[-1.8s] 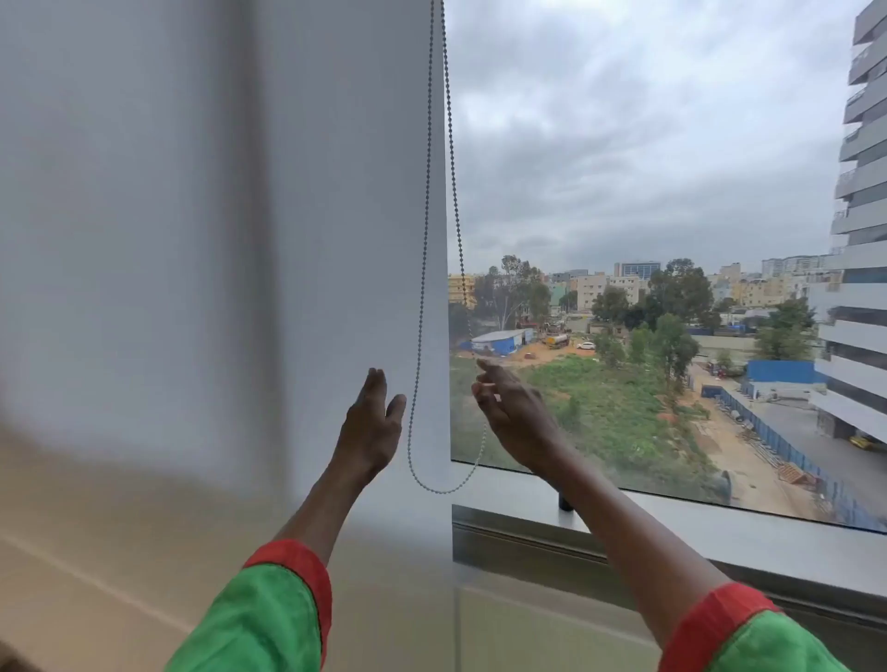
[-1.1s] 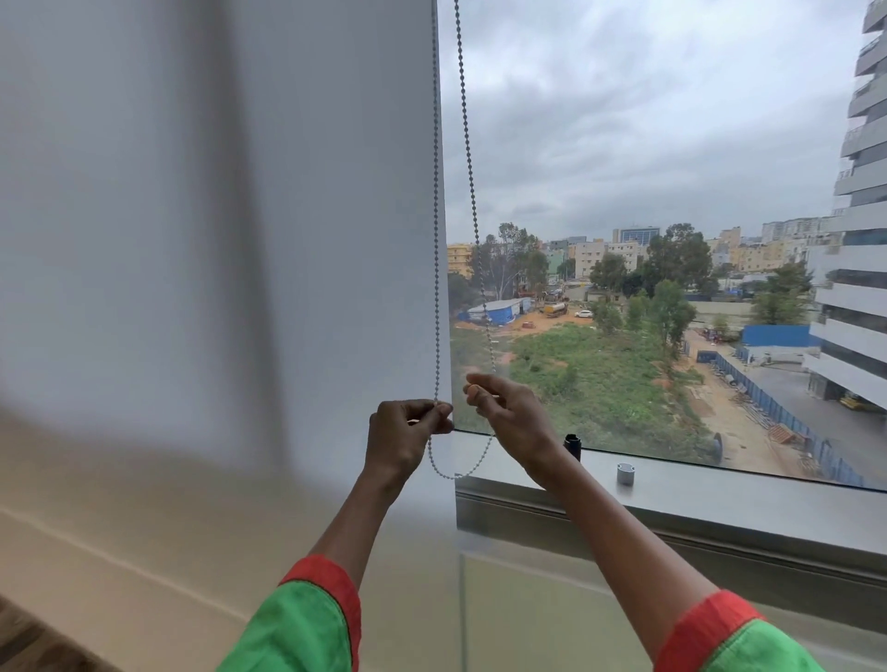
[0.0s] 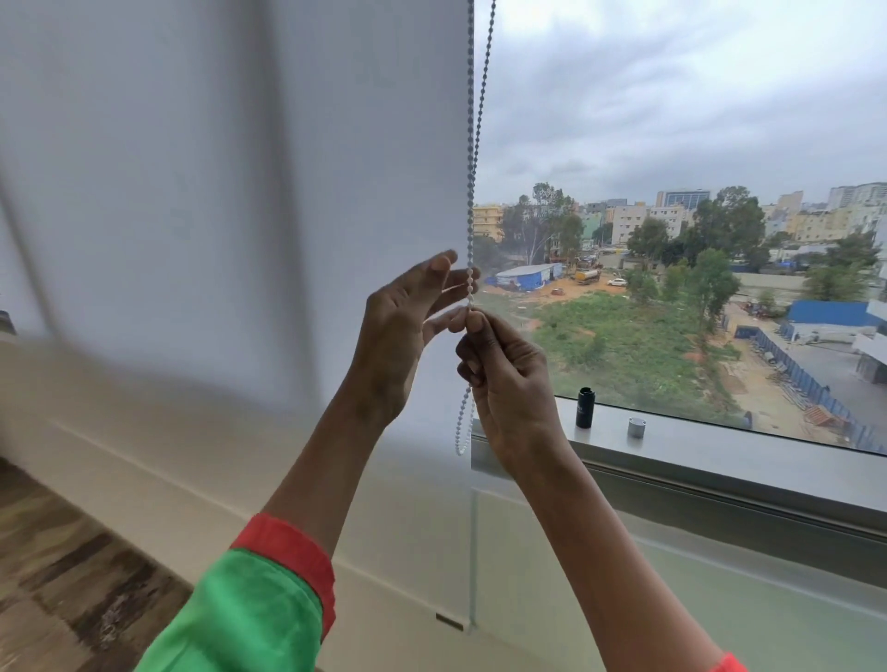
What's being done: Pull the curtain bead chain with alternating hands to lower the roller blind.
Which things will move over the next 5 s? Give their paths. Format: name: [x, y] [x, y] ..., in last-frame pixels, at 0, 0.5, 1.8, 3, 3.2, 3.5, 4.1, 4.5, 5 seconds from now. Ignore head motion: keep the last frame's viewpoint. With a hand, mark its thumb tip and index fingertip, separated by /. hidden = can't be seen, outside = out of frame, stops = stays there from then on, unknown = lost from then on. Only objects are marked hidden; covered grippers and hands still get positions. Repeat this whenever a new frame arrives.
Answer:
white bead chain loop: [471, 249] [448, 242] [462, 237] [471, 243] [480, 230] [463, 236] [448, 216] [485, 201] [484, 189]
white roller blind: [249, 277] [266, 268] [239, 248] [229, 223] [240, 209] [241, 203] [224, 168] [238, 148] [221, 135]
left hand: [444, 267]/[463, 256] [451, 185]/[479, 192] [414, 205]/[453, 208] [464, 337]/[494, 359] [443, 337]/[482, 338] [428, 256]/[463, 250] [450, 278]/[474, 293] [478, 319]/[507, 337] [447, 332]/[476, 325]
right hand: [468, 318]/[449, 323] [455, 396]/[436, 412] [450, 355]/[430, 356] [459, 210]/[432, 210] [469, 262]/[447, 264] [452, 354]/[431, 362] [489, 380]/[445, 410] [485, 218]/[446, 227] [486, 284]/[462, 283]

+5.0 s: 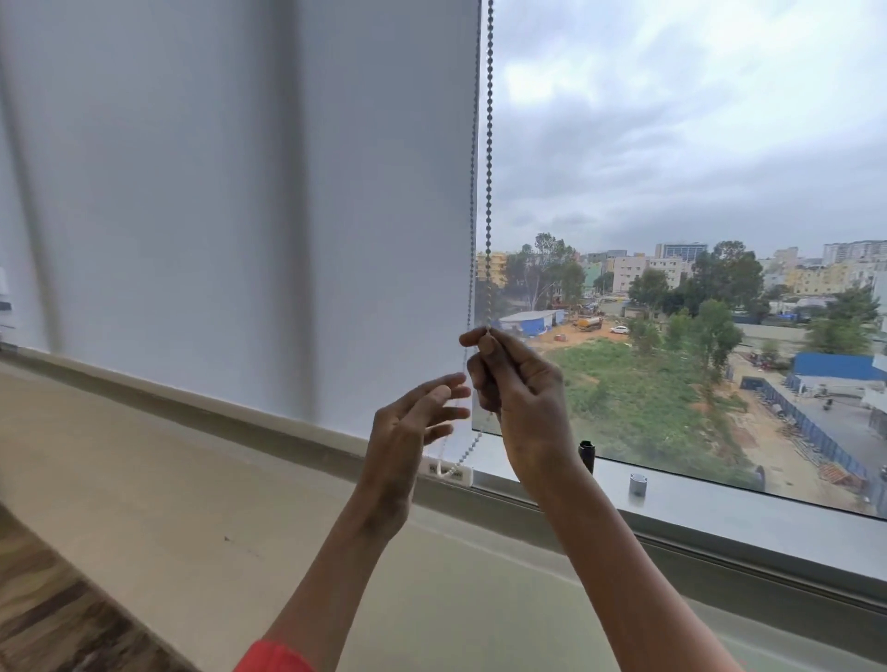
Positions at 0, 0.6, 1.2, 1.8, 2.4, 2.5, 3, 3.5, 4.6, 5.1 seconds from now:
white bead chain loop: [482, 256] [451, 258] [444, 259] [457, 257] [443, 260] [444, 267] [476, 261] [461, 256] [480, 254] [470, 260]
white roller blind: [249, 212] [265, 205] [246, 191] [254, 188] [260, 183] [257, 180] [259, 155] [262, 143] [232, 85] [245, 97]
left hand: [446, 386]/[474, 379] [458, 279]/[481, 304] [433, 358]/[463, 381] [418, 355]/[467, 372] [431, 276]/[454, 298] [427, 295]/[448, 319] [464, 398]/[479, 426] [422, 342]/[464, 353] [476, 369]/[497, 411] [427, 345]/[469, 356]
right hand: [483, 342]/[461, 341] [449, 422]/[430, 429] [467, 279]/[446, 274] [455, 300]/[434, 297] [435, 436]/[418, 447] [439, 435]/[419, 446] [473, 246]/[442, 244] [445, 372]/[429, 379] [488, 229]/[446, 236] [458, 337]/[435, 336]

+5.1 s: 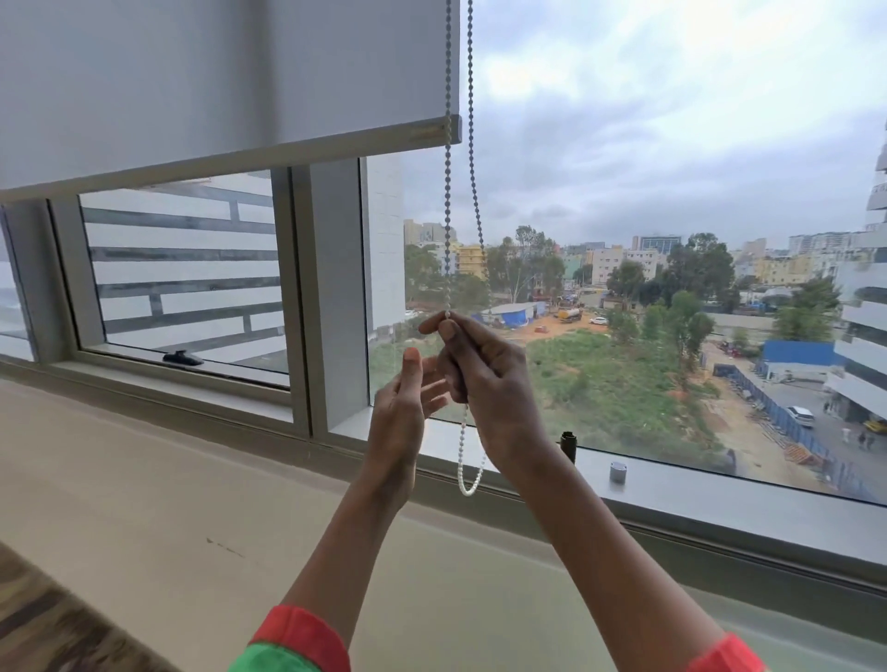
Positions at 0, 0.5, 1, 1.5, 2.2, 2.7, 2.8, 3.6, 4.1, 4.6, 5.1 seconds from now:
white bead chain loop: [455, 256] [440, 232] [436, 255] [456, 247] [424, 227] [458, 242] [459, 246] [445, 239] [455, 255] [461, 252] [451, 248]
white roller blind: [219, 87] [216, 55] [184, 58] [183, 53] [152, 9] outside outside outside hidden hidden hidden
left hand: [413, 342]/[454, 352] [436, 257]/[459, 275] [431, 372]/[452, 390] [422, 350]/[455, 358] [430, 244]/[449, 288] [472, 381]/[484, 427] [468, 386]/[489, 428] [443, 220]/[471, 239] [460, 350]/[479, 376] [461, 379]/[479, 413] [432, 229]/[469, 238]
right hand: [443, 333]/[421, 334] [429, 374]/[415, 380] [462, 292]/[434, 290] [441, 302]/[422, 299] [445, 396]/[421, 399] [467, 252]/[440, 252] [459, 270]/[436, 270] [442, 415]/[429, 429] [489, 337]/[458, 340] [456, 270]/[436, 281] [450, 356]/[434, 372]

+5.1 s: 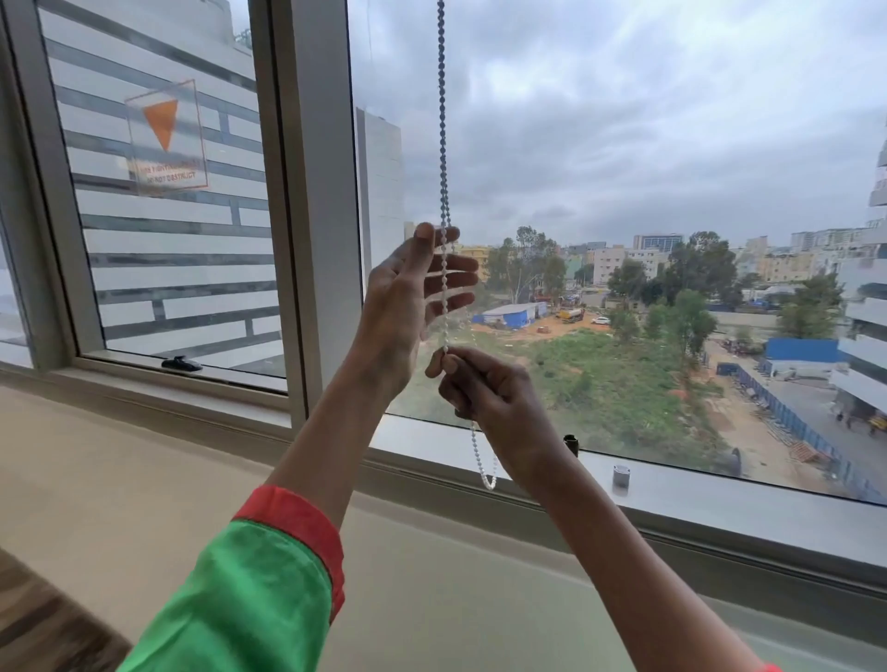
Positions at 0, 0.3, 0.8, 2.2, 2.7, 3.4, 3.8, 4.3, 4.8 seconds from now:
white bead chain loop: [445, 249] [439, 245] [432, 255] [426, 251] [446, 253] [433, 249] [434, 248] [457, 245] [443, 275]
left hand: [425, 229]/[463, 238] [444, 212]/[472, 224] [435, 336]/[458, 356] [421, 267]/[449, 282] [457, 374]/[481, 390] [400, 243]/[441, 249] [426, 206]/[445, 238] [462, 236]/[486, 268] [435, 284]/[457, 312]
right hand: [445, 360]/[429, 377] [446, 391]/[434, 410] [464, 339]/[436, 352] [435, 431]/[418, 444] [460, 252]/[427, 267] [422, 365]/[406, 385] [434, 391]/[413, 406] [480, 236]/[447, 254] [516, 304]/[507, 297]

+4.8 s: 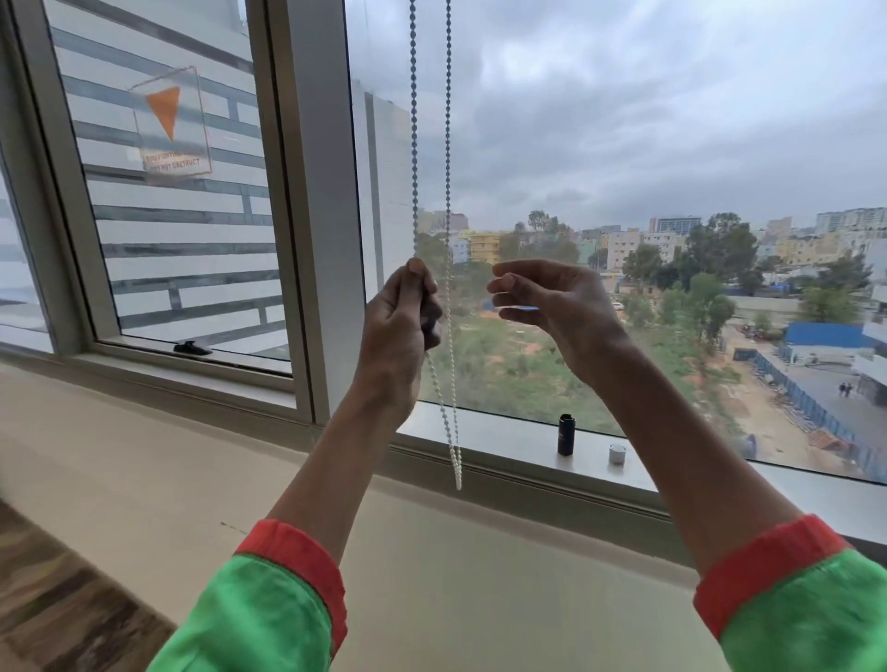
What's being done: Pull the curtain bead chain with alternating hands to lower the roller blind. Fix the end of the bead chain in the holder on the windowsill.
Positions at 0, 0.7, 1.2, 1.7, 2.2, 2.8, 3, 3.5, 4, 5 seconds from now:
white bead chain loop: [427, 252] [431, 260] [441, 273] [454, 279] [453, 289] [448, 291] [450, 287] [458, 283] [455, 287] [451, 293]
black chain holder: [565, 435] [565, 435] [510, 425] [431, 427] [444, 424] [447, 420] [446, 417] [436, 409] [440, 411] [429, 409]
small clear plastic cap: [617, 454] [617, 454] [617, 454] [617, 454] [617, 454] [617, 454] [617, 454] [558, 427] [484, 392] [454, 398]
left hand: [421, 261]/[441, 288] [421, 408]/[440, 417] [421, 423]/[423, 419] [441, 422]/[436, 422] [465, 433]/[456, 420] [470, 433]/[453, 404] [468, 428]/[456, 406] [458, 420]/[451, 402] [462, 423]/[455, 403] [459, 420]/[449, 396]
right hand: [504, 281]/[496, 275] [552, 431]/[579, 403] [508, 440]/[533, 429] [435, 449]/[457, 438] [454, 447]/[470, 438] [453, 446]/[464, 430] [455, 457]/[472, 427] [610, 449]/[623, 449] [483, 402]/[490, 389] [460, 413]/[454, 390]

